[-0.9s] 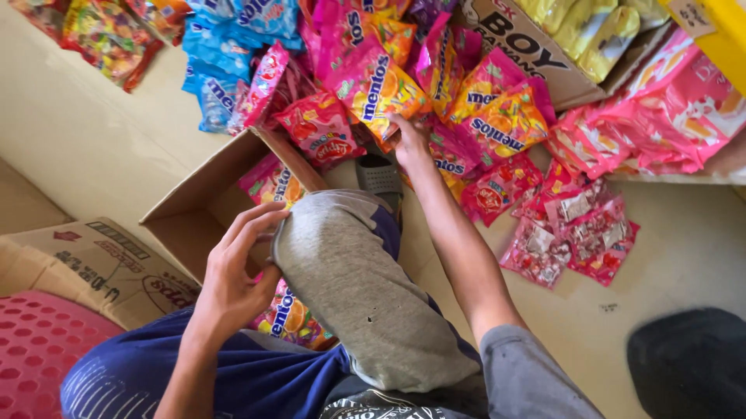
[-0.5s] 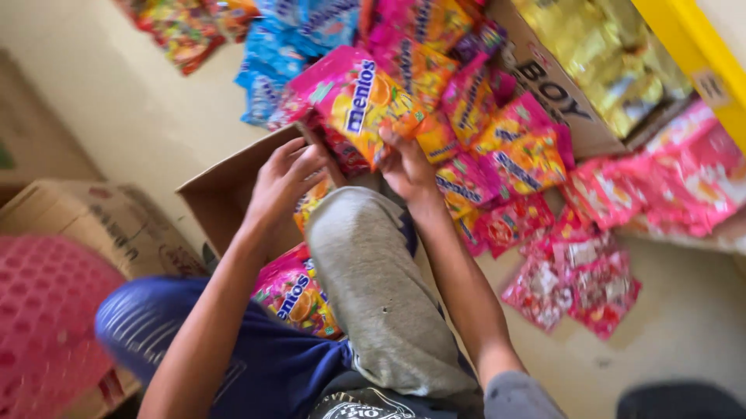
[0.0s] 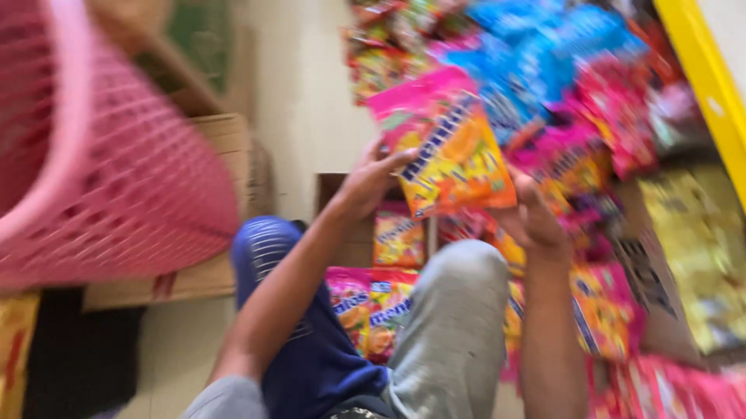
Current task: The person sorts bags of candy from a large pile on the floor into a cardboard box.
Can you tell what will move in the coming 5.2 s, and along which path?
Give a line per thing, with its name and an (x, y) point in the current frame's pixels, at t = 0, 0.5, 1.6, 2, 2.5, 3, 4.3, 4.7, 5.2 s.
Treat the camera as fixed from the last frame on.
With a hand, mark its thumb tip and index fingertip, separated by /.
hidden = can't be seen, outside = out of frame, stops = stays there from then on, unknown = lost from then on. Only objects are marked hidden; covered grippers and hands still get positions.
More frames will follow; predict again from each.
pink and orange Mentos bag: (443, 142) (420, 167) (430, 214) (434, 216) (434, 215) (437, 223) (442, 226) (443, 227) (427, 231)
left hand: (410, 151)/(410, 132) (388, 170)/(393, 162) (400, 205)/(400, 204) (404, 209)/(399, 205) (407, 209)/(400, 206) (416, 213)/(408, 214) (429, 227)/(419, 223) (432, 233)/(419, 219) (420, 255)/(416, 239)
right hand: (531, 182)/(474, 162) (446, 152)/(447, 146) (438, 207)/(461, 173) (434, 212)/(462, 176) (435, 214)/(462, 178) (436, 222)/(460, 188) (438, 230)/(454, 196) (441, 234)/(453, 202) (444, 212)/(451, 192)

